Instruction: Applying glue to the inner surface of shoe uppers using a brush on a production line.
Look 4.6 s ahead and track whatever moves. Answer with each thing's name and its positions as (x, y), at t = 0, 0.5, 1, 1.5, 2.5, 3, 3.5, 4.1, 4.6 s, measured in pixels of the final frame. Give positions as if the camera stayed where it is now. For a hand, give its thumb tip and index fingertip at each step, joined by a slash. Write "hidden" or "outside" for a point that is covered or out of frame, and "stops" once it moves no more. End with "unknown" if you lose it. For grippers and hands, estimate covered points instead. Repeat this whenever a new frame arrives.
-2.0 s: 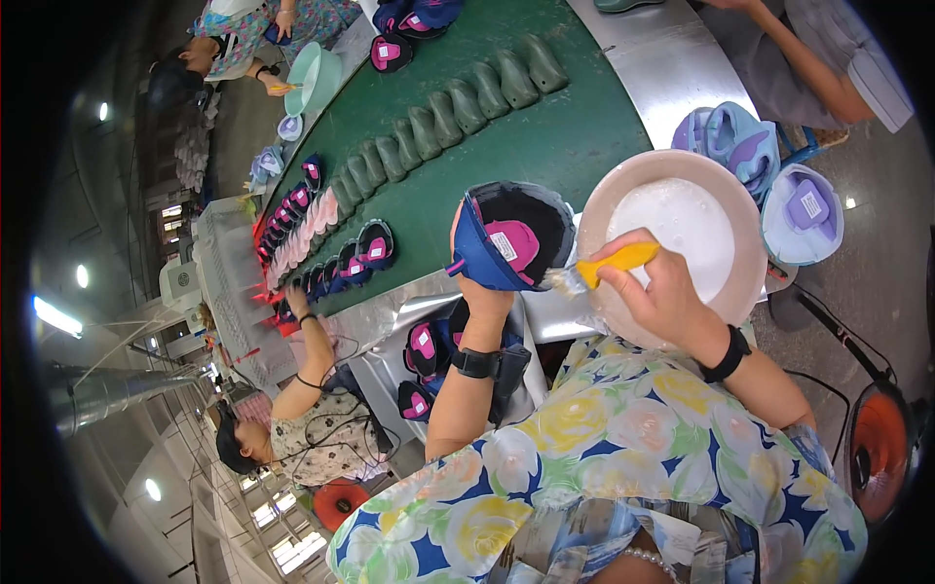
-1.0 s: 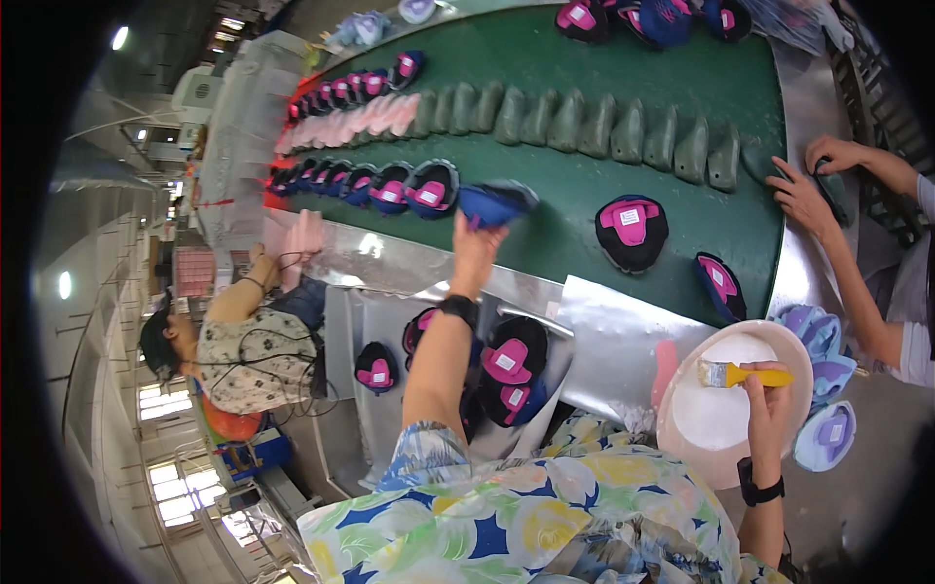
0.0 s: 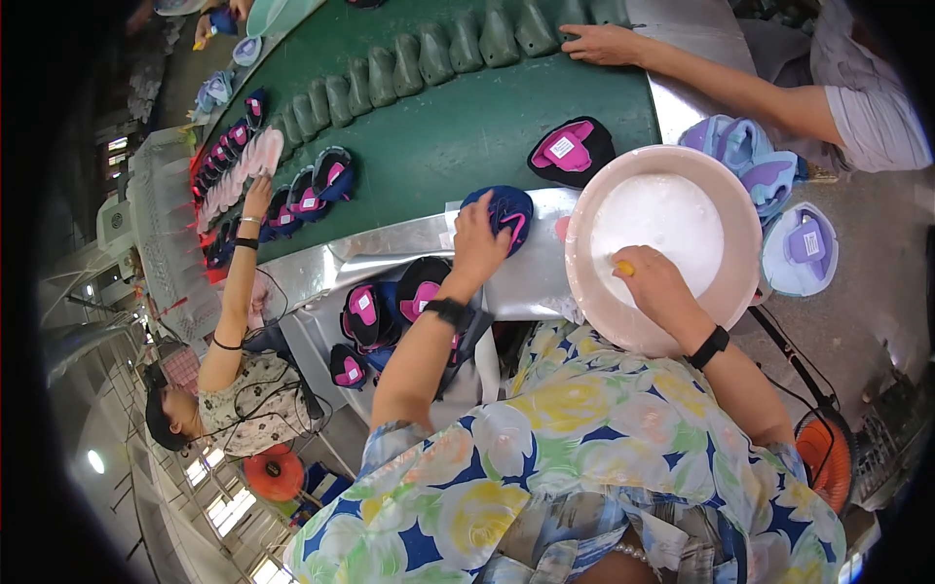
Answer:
yellow-handled glue brush: (624, 269) (699, 218) (700, 228) (700, 242) (668, 260) (688, 258) (666, 238) (663, 241) (619, 249)
navy and pink shoe upper: (498, 219) (564, 261) (612, 235) (585, 248) (589, 264) (566, 218) (404, 198) (330, 186) (330, 186)
navy and pink shoe upper: (571, 150) (571, 150) (571, 150) (571, 150) (571, 150) (571, 150) (571, 150) (518, 170) (511, 220)
left hand: (494, 232)/(490, 205) (509, 255)/(512, 208) (553, 237)/(536, 194) (530, 213)/(550, 214) (546, 222)/(562, 212) (543, 211)/(511, 162) (406, 218)/(389, 200) (523, 177)/(495, 155) (498, 247)/(511, 216)
right hand: (622, 277)/(621, 265) (702, 231)/(703, 214) (692, 228)/(698, 223) (697, 251)/(701, 234) (667, 280)/(670, 263) (689, 266)/(694, 249) (676, 237)/(676, 229) (669, 236)/(675, 230) (620, 256)/(623, 246)

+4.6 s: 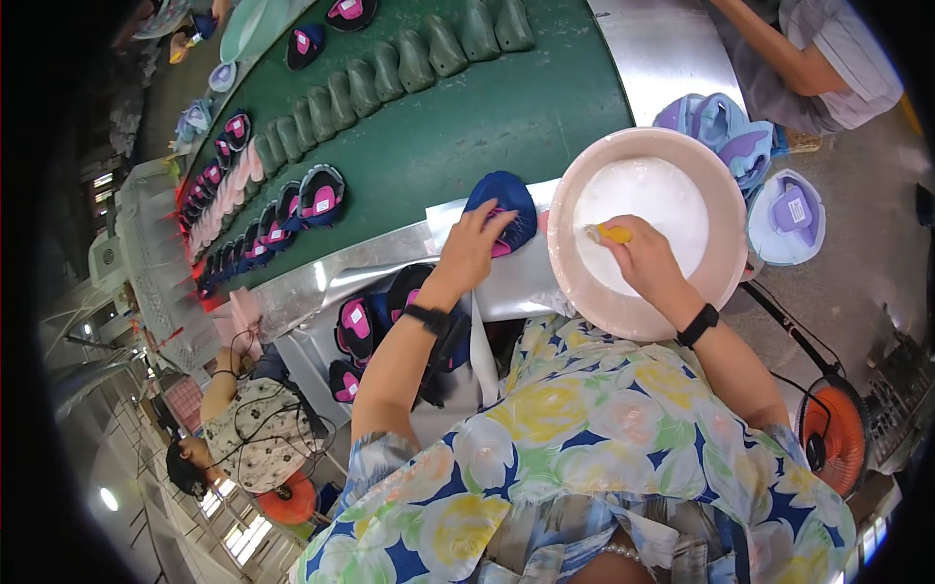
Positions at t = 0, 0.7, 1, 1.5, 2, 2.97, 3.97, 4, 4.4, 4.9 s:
yellow-handled glue brush: (611, 234) (695, 189) (698, 193) (693, 211) (655, 261) (640, 238) (674, 223) (671, 224) (640, 272) (661, 237)
navy and pink shoe upper: (501, 212) (596, 241) (595, 210) (577, 192) (592, 281) (581, 258) (600, 258) (595, 254) (545, 213) (375, 215)
left hand: (490, 245)/(500, 212) (551, 249)/(549, 196) (550, 230)/(529, 187) (517, 189)/(513, 160) (574, 239)/(603, 253) (536, 214)/(558, 207) (567, 206)/(576, 194) (562, 204)/(569, 188) (523, 204)/(496, 159) (379, 238)/(360, 220)
right hand: (613, 240)/(614, 230) (699, 199)/(699, 185) (695, 197)/(700, 192) (690, 212)/(689, 202) (644, 278)/(656, 259) (648, 248)/(649, 230) (680, 247)/(684, 228) (678, 247)/(682, 227) (645, 281)/(645, 260) (670, 236)/(670, 222)

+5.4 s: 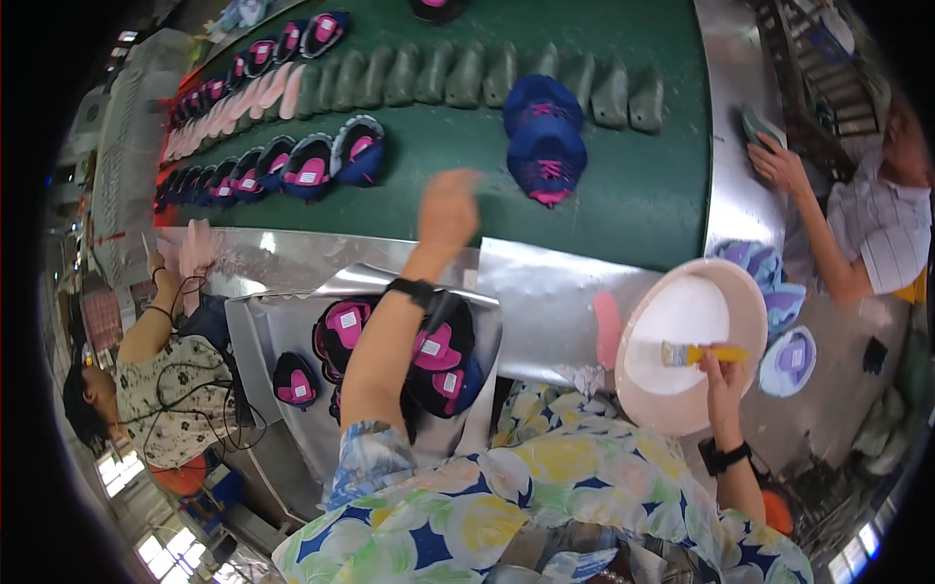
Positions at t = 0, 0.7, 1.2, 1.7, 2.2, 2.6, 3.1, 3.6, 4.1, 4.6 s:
yellow-handled glue brush: (703, 353) (682, 362) (763, 352) (724, 362) (742, 391) (715, 359) (714, 393) (744, 377) (708, 354) (689, 356)
navy and pink shoe upper: (546, 161) (534, 237) (665, 330) (703, 336) (625, 370) (631, 361) (646, 355) (641, 339) (436, 231) (364, 140)
left hand: (464, 198)/(477, 173) (507, 250)/(511, 207) (649, 339)/(670, 298) (676, 338)/(710, 315) (620, 338)/(636, 356) (615, 331)/(629, 338) (634, 321)/(638, 313) (622, 321)/(619, 278) (422, 244)/(418, 224) (529, 170)/(488, 122)
right hand: (709, 356)/(710, 348) (678, 370)/(682, 361) (763, 360)/(765, 348) (731, 361)/(721, 355) (733, 402)/(745, 389) (709, 370)/(712, 361) (713, 401)/(719, 395) (741, 387)/(748, 374) (716, 357)/(717, 347) (695, 357)/(697, 346)

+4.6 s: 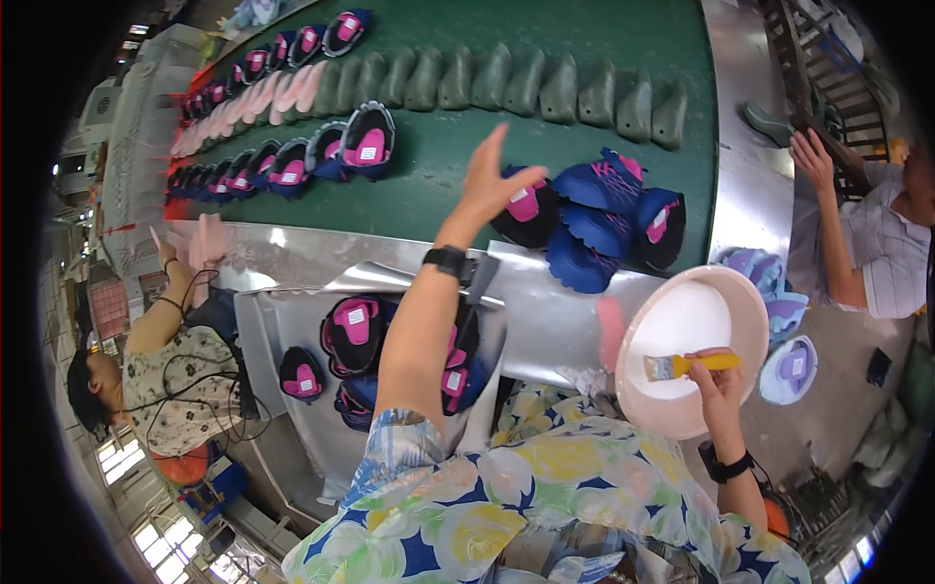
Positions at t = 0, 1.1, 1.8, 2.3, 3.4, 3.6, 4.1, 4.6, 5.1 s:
yellow-handled glue brush: (690, 365) (705, 373) (660, 344) (740, 375) (738, 374) (748, 377) (722, 374) (717, 397) (693, 360)
navy and pink shoe upper: (526, 209) (526, 209) (519, 306) (552, 290) (649, 313) (622, 349) (632, 368) (618, 349) (571, 284)
bunch of navy and pink shoe uppers: (595, 219) (412, 360) (456, 347) stops
left hand: (541, 178)/(503, 129) (417, 278)/(405, 271) (522, 338)/(528, 307) (556, 293)/(569, 256) (647, 329)/(673, 296) (643, 323)/(650, 330) (649, 340)/(655, 344) (622, 324)/(631, 302) (557, 299)/(560, 262)
right hand: (695, 366)/(698, 356) (711, 375)/(712, 368) (659, 352)/(664, 340) (740, 381)/(743, 373) (745, 377)/(734, 365) (747, 383)/(752, 369) (719, 384)/(721, 372) (716, 397)/(721, 390) (697, 367)/(699, 357)

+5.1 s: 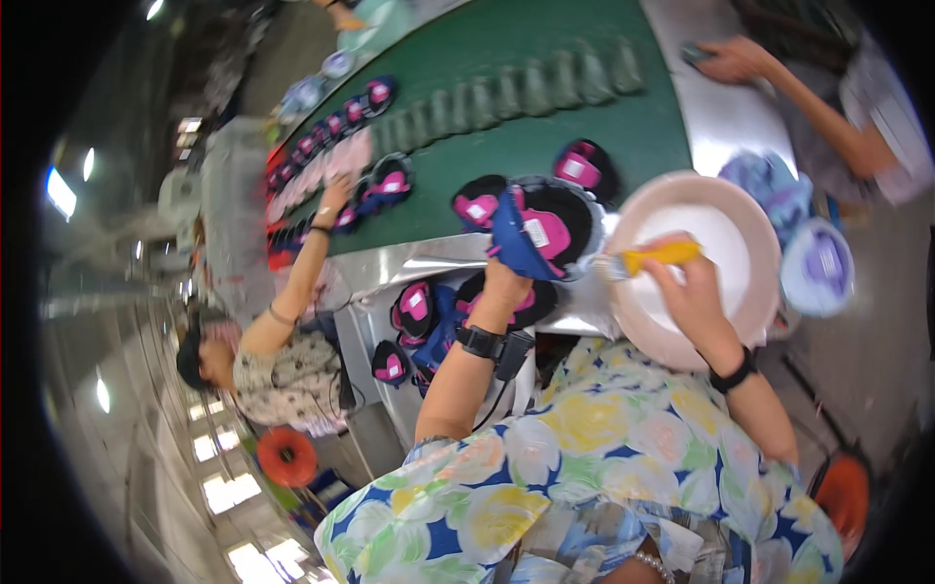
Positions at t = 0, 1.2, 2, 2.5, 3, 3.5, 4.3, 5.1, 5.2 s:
yellow-handled glue brush: (646, 258) (656, 270) (724, 255) (718, 253) (704, 267) (669, 272) (682, 262) stops
navy and pink shoe upper: (545, 228) (422, 186) stops
navy and pink shoe upper: (479, 201) (550, 234) (568, 242) (616, 247) (619, 237) (630, 307) (616, 281) (465, 202) (454, 202)
left hand: (534, 241)/(527, 211) (545, 272)/(560, 249) (542, 239)/(554, 215) (599, 261)/(599, 226) (589, 247)/(591, 210) (619, 263)/(650, 279) (587, 242)/(610, 237) (480, 232)/(474, 214) (470, 223)/(461, 206)
right hand: (653, 265)/(653, 255) (658, 277)/(660, 270) (724, 262)/(728, 252) (711, 257)/(721, 250) (707, 263)/(706, 263) (668, 283)/(675, 267) (674, 281)/(676, 265) (693, 255)/(694, 246) (694, 256)/(695, 248)

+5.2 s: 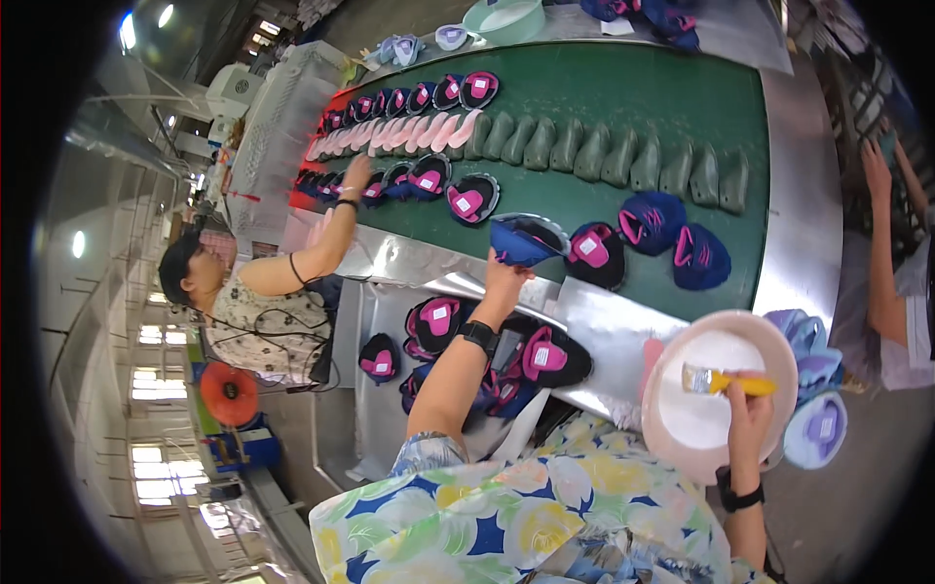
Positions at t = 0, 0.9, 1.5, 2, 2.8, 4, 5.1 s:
yellow-handled glue brush: (726, 383) (725, 370) (728, 395) (731, 402) (731, 410) (761, 395) (735, 402)
navy and pink shoe upper: (527, 239) (496, 203) stops
navy and pink shoe upper: (595, 254) (595, 254) (595, 254) (581, 275) (501, 344) hidden hidden
navy and pink shoe upper: (652, 222) (652, 222) (652, 222) (546, 207) (544, 249) (681, 355) (656, 396)
left hand: (527, 263)/(524, 242) (485, 197)/(481, 215) (582, 236)/(613, 209) (567, 240)/(563, 235) (545, 227)/(532, 221) (657, 356)/(674, 325) (666, 372)/(679, 393)
right hand: (734, 384)/(737, 377) (733, 368)/(739, 363) (734, 397)/(740, 387) (738, 403)/(743, 395) (731, 413)/(735, 410) (758, 396)/(762, 394) (724, 415)/(733, 404)

